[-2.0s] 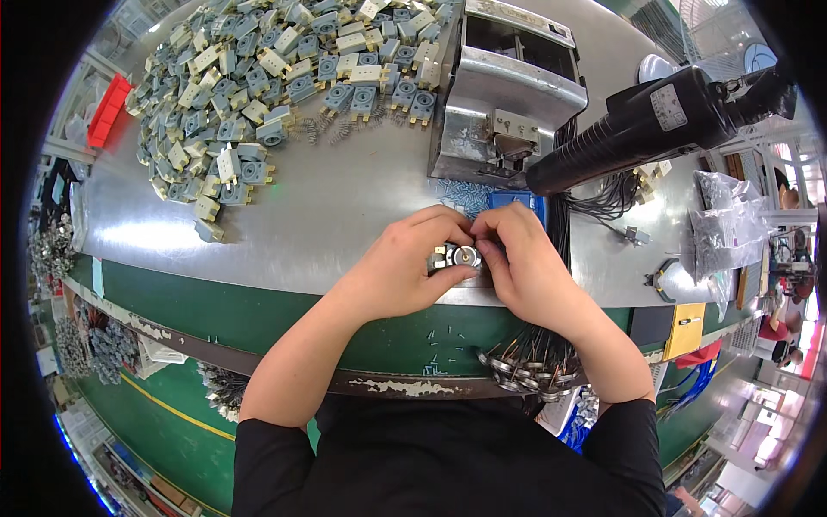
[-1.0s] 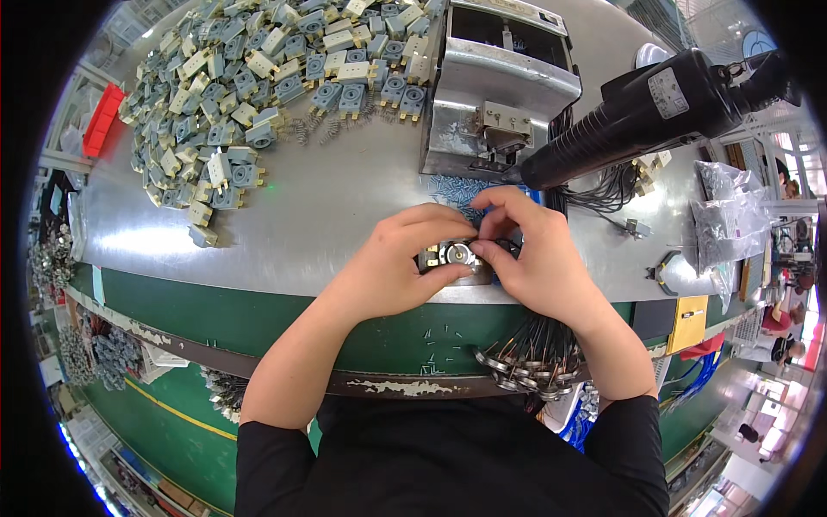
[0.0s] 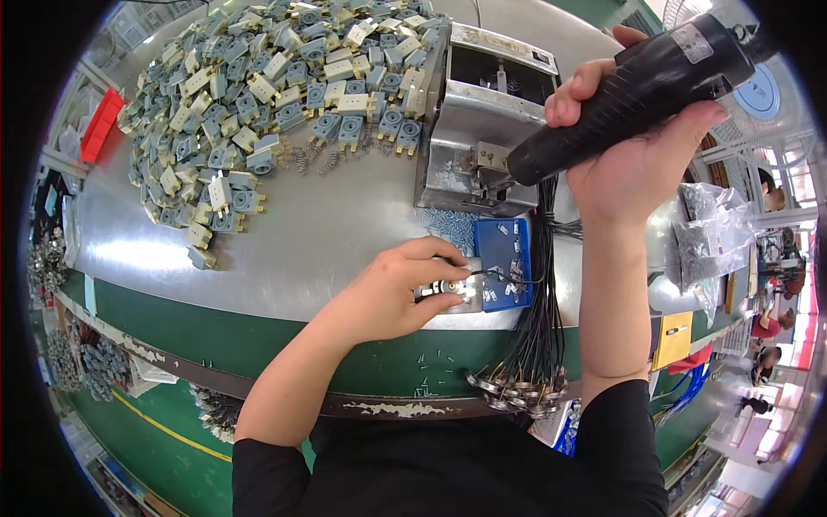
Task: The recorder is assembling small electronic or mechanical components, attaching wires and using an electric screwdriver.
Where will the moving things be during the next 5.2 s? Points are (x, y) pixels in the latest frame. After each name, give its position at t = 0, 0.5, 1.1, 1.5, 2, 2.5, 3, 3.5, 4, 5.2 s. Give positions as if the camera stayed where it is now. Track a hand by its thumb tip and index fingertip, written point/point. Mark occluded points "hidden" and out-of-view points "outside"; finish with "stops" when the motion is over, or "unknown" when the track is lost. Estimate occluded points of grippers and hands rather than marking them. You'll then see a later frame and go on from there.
black electric screwdriver: (633, 98) (617, 101) (624, 180) (607, 201) (603, 246) (607, 223) (621, 104) (610, 101) (608, 124) (608, 202)
right hand: (733, 128)/(605, 30) (718, 132)/(591, 42) (738, 222)/(556, 101) (705, 260)/(534, 136) (683, 316)/(528, 198) (719, 292)/(537, 137) (733, 143)/(593, 41) (710, 125)/(582, 40) (729, 161)/(565, 50) (744, 294)/(551, 72)

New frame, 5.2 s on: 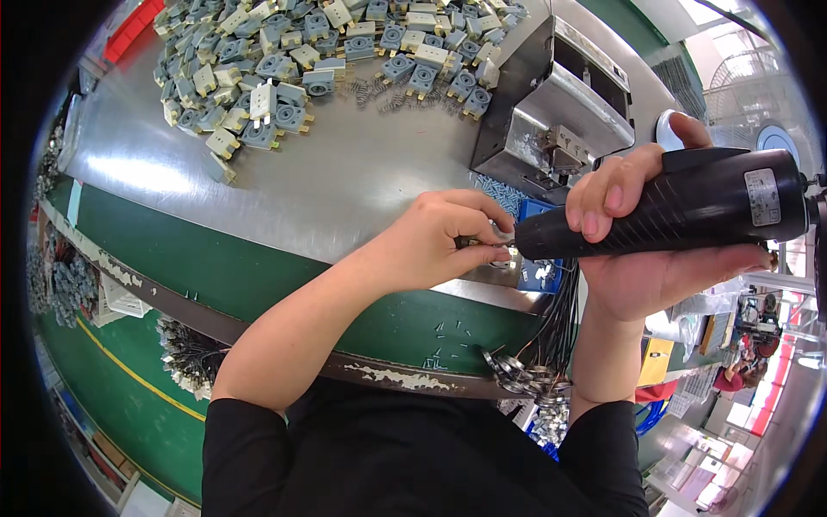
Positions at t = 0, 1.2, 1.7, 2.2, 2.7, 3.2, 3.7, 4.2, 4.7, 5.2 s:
black electric screwdriver: (672, 207) (659, 202) (644, 224) (643, 244) (634, 244) (668, 232) (647, 166) (679, 174) stops
thermostat assembly with metal cap and wire: (486, 243) (491, 252) (488, 253) (488, 253) (485, 253) (492, 252) (491, 277) (502, 269) (504, 249) (585, 308)
left hand: (495, 259)/(495, 248) (501, 273)/(494, 247) (499, 273)/(490, 247) (499, 273)/(503, 245) (497, 272)/(501, 246) (494, 273)/(501, 245) (496, 292)/(507, 273) (496, 286)/(505, 260) (505, 270)/(509, 239) (508, 316)/(511, 271)
right hand: (771, 290)/(669, 91) (749, 267)/(628, 102) (729, 291)/(616, 118) (696, 357)/(609, 152) (683, 350)/(594, 182) (753, 312)/(686, 94) (684, 195)/(626, 112) (545, 286)/(543, 248) (505, 267)/(521, 235) (582, 293)/(600, 271)

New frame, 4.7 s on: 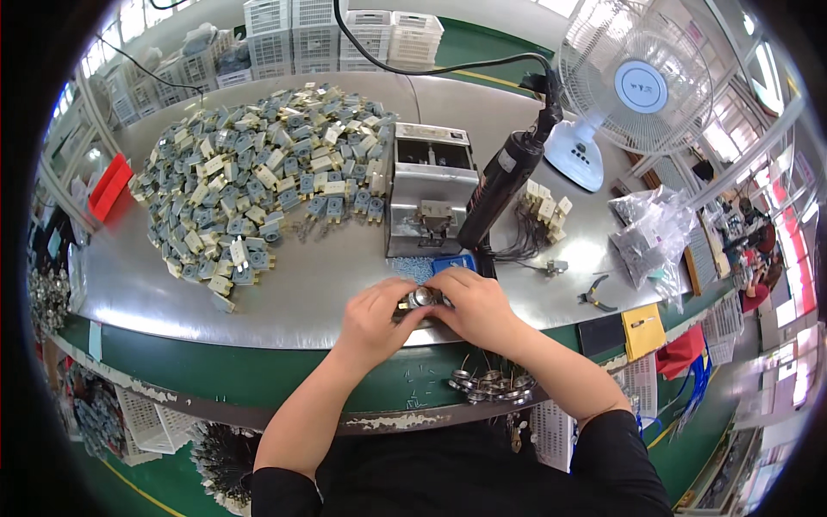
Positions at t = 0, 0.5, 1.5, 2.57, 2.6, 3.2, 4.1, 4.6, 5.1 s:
thermostat assembly with metal cap and wire: (421, 299) (491, 310) hidden hidden hidden hidden hidden hidden hidden
round metal capsule with black wire: hidden hidden (462, 381) (409, 316) (406, 315) (408, 313) (422, 322) (431, 331) (417, 314)
left hand: (429, 313)/(416, 289) (441, 341)/(423, 308) (460, 382)/(464, 368) (407, 316)/(396, 318) (405, 315)/(393, 318) (400, 312)/(397, 315) (422, 334)/(428, 324) (434, 340)/(438, 330) (411, 319)/(426, 308)
right hand: (431, 311)/(431, 285) (483, 301)/(490, 280) (495, 315)/(498, 304) (425, 317)/(421, 311) (426, 317)/(422, 311) (433, 308)/(428, 298) (429, 327)/(440, 316) (431, 331)/(450, 318) (437, 300)/(421, 286)

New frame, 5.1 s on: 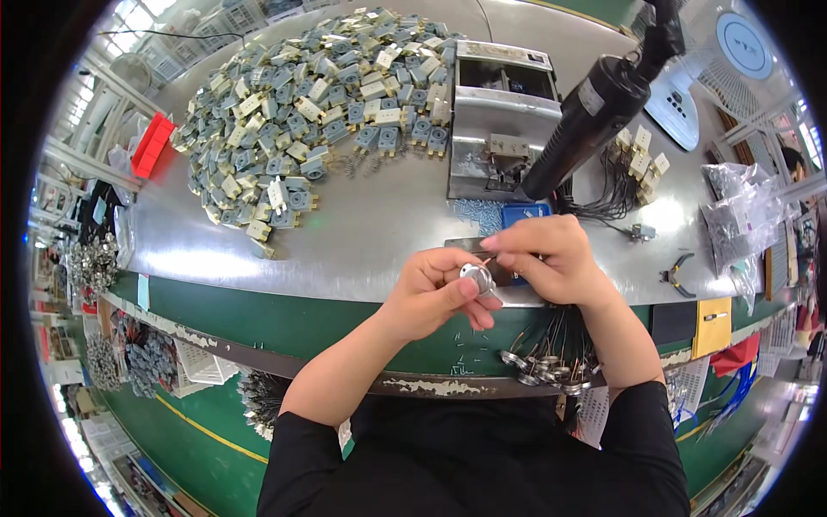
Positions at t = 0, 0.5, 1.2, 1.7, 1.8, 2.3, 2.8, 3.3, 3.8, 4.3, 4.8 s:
round metal capsule with black wire: (476, 278) (465, 248) (469, 258) (468, 261) (469, 260) (551, 235) (507, 245) (569, 216) (572, 213) (573, 223) (536, 216)
grey and cream thermostat body: (277, 194) (277, 194) (277, 194) (277, 194) (277, 194) (278, 197) (428, 233) (458, 255) (477, 263) stops
left hand: (468, 283)/(487, 270) (468, 249)/(474, 237) (473, 266)/(486, 266) (466, 263)/(484, 267) (467, 262)/(486, 267) (288, 194)/(270, 186) (434, 257)/(421, 213) (459, 277)/(459, 247) (480, 271)/(479, 258) (370, 176)/(360, 165) (490, 251)/(493, 243)
right hand: (502, 262)/(483, 244) (498, 265)/(471, 238) (502, 260)/(476, 247) (501, 259)/(480, 247) (499, 259)/(477, 244) (548, 250)/(547, 240) (536, 258)/(534, 247) (544, 232)/(546, 226) (543, 235)/(542, 229) (552, 244)/(537, 242) (504, 258)/(503, 236)

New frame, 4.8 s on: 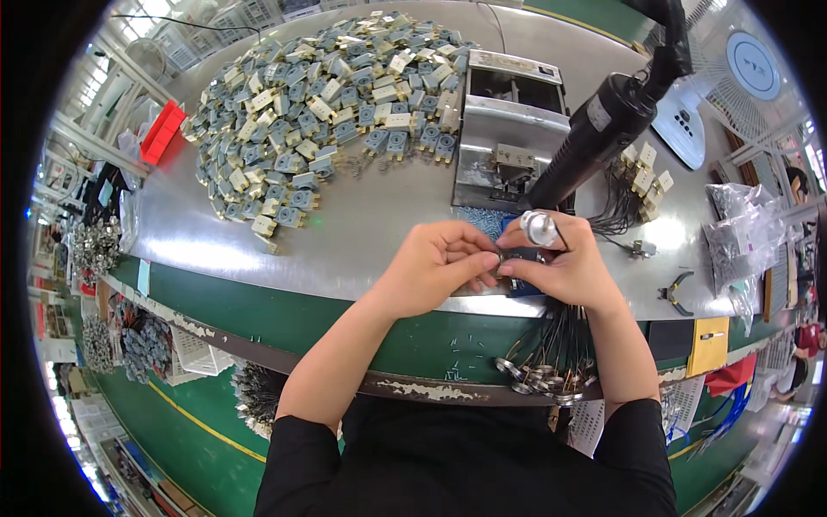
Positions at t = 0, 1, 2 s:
round metal capsule with black wire: (539, 227) (489, 239) (524, 226)
left hand: (492, 259)/(495, 252) (438, 229)/(442, 214) (480, 281)/(485, 264)
right hand: (505, 268)/(505, 245) (493, 246)/(498, 237) (555, 239)/(531, 234)

